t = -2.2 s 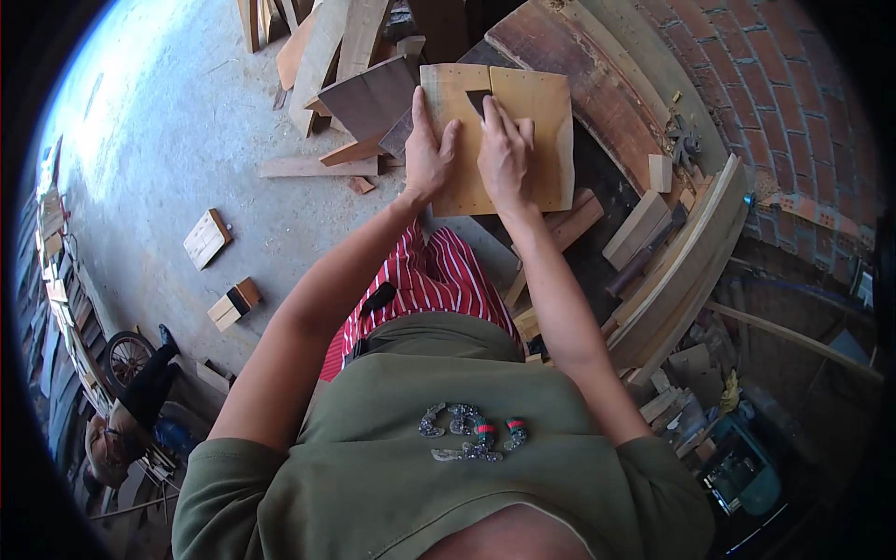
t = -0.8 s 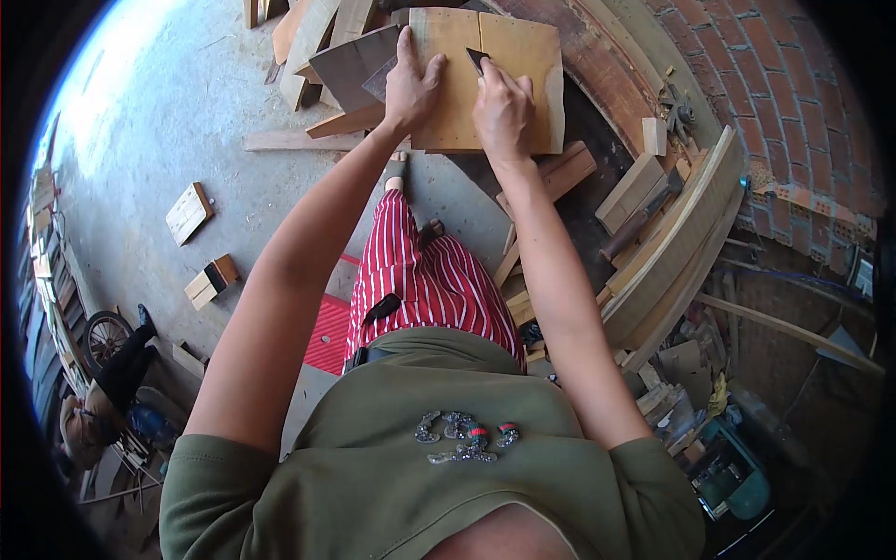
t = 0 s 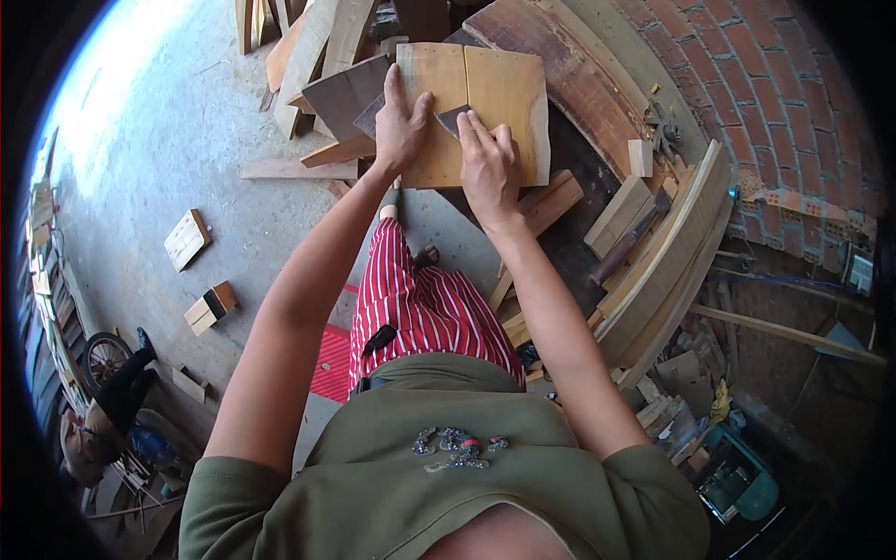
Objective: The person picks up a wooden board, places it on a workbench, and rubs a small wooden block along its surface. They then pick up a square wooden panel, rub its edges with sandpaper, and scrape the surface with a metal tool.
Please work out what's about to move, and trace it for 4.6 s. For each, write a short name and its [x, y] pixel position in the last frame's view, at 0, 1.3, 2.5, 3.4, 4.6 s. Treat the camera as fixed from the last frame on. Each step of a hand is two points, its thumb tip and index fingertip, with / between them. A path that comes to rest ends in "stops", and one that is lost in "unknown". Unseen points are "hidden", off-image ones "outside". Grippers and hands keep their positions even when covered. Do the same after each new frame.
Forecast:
square wooden panel: [472, 115] [471, 116] [487, 129] [495, 120] [476, 115]
small dark piece of sandpaper: [455, 122] [446, 48] [565, 148] stops
wide metal chisel scraper: [634, 237] [634, 237] [634, 237] [634, 237] [507, 233]
left hand: [430, 96]/[391, 67] [428, 99]/[392, 68] [476, 90]/[471, 51] [457, 183]/[479, 144] [429, 193]/[467, 175]
right hand: [467, 141]/[467, 115] [459, 58]/[460, 42] [467, 203]/[487, 175] [475, 209]/[485, 188] [500, 267]/[524, 232]

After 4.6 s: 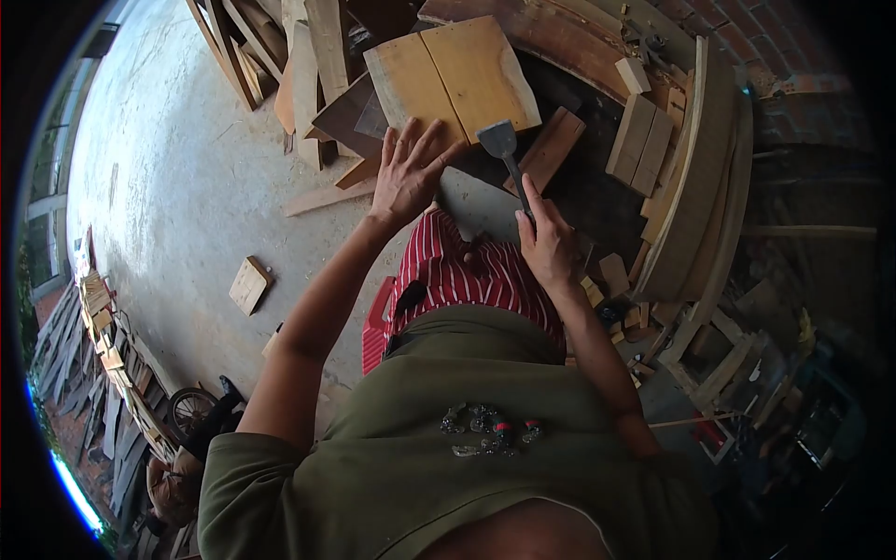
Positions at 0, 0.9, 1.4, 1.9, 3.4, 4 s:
wide metal chisel scraper: [517, 182] [503, 175] [501, 168] [496, 153] [488, 132] [483, 118]
left hand: [436, 169]/[463, 141] [433, 169]/[463, 139] [435, 169]/[462, 141] [435, 169]/[461, 141] [448, 173]/[464, 141] [451, 150]/[457, 120]
right hand: [521, 217]/[531, 176] [507, 205]/[495, 162] [507, 201]/[493, 161] [502, 186]/[488, 146] [493, 160]/[480, 120] [488, 144]/[475, 105]

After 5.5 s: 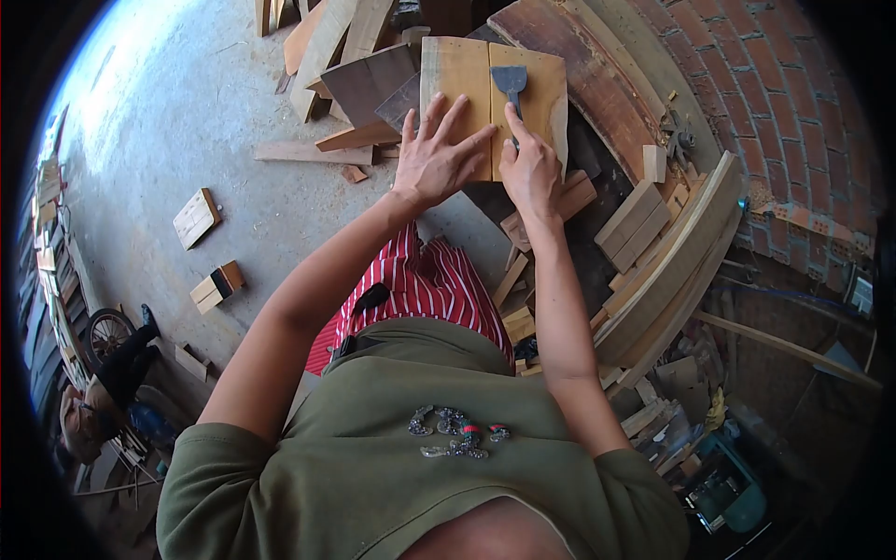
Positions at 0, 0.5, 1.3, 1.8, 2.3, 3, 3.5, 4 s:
wide metal chisel scraper: [517, 120] [516, 110] [515, 92] [530, 103] [545, 191] [495, 234] [489, 214] [488, 205]
right hand: [510, 143]/[514, 105] [509, 131]/[513, 95] [506, 114]/[511, 77] [524, 108]/[532, 74] [532, 210]/[560, 175] [489, 259]/[504, 221] [485, 241]/[501, 203] [486, 229]/[500, 191]

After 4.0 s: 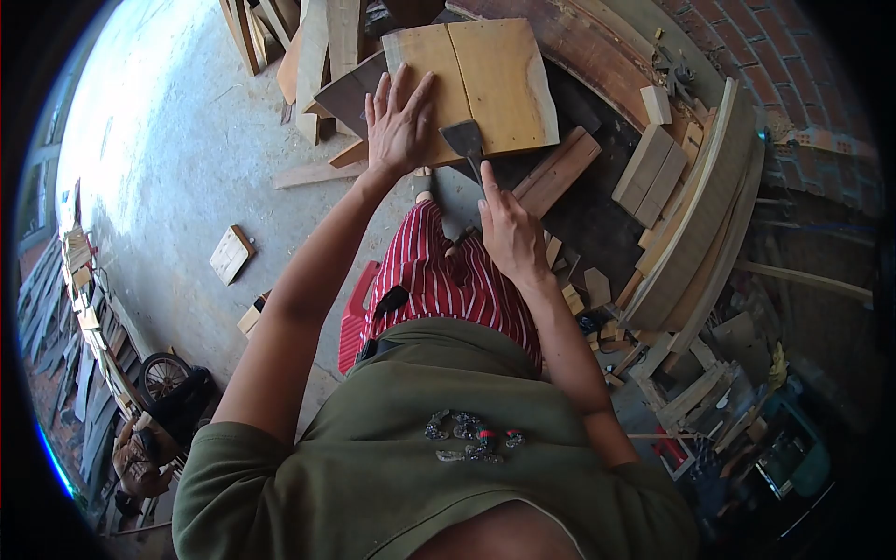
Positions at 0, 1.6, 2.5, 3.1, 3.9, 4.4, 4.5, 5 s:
wide metal chisel scraper: [480, 179] [472, 155] [470, 141] [466, 128] [464, 117] [461, 110] [460, 105] [459, 97]
right hand: [484, 205]/[489, 163] [472, 179]/[481, 137] [468, 160]/[478, 119] [466, 146]/[477, 106] [463, 134]/[474, 96] [460, 121]/[471, 86] [459, 118]/[470, 83] [457, 109]/[468, 77]

